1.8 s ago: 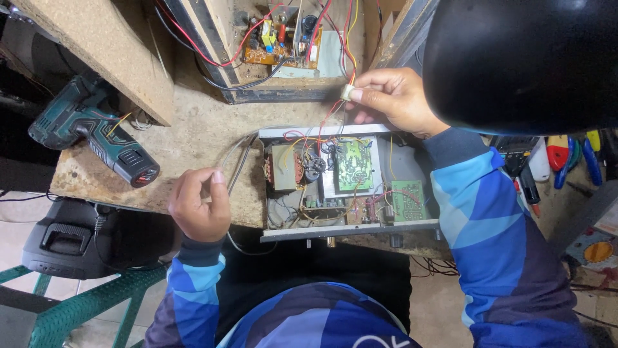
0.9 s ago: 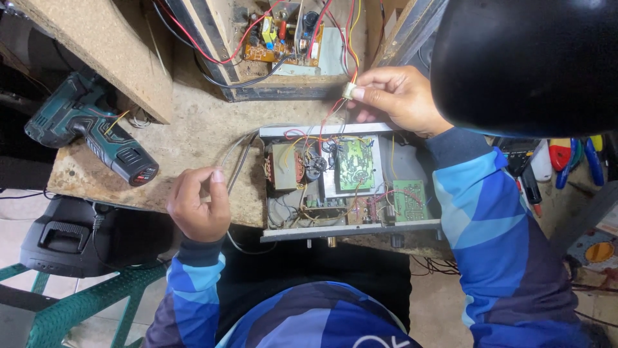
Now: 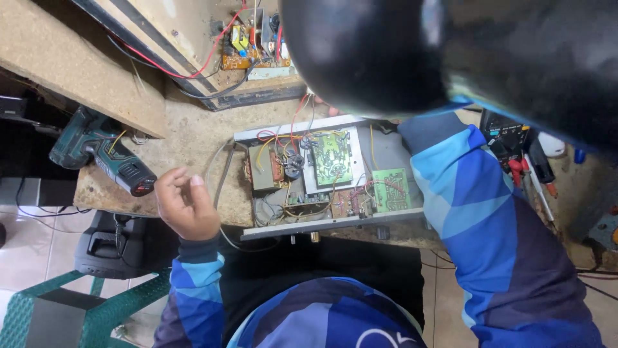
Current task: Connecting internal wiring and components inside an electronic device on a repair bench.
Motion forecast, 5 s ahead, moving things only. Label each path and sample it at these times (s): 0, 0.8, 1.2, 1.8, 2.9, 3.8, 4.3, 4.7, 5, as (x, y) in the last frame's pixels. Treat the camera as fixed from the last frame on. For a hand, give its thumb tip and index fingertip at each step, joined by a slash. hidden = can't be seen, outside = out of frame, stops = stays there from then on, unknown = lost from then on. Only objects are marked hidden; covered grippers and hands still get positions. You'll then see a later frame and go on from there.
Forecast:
right hand: (303, 83)/(303, 97) (317, 80)/(315, 79) (329, 83)/(327, 79) (326, 86)/(318, 82) (321, 86)/(317, 82) stops

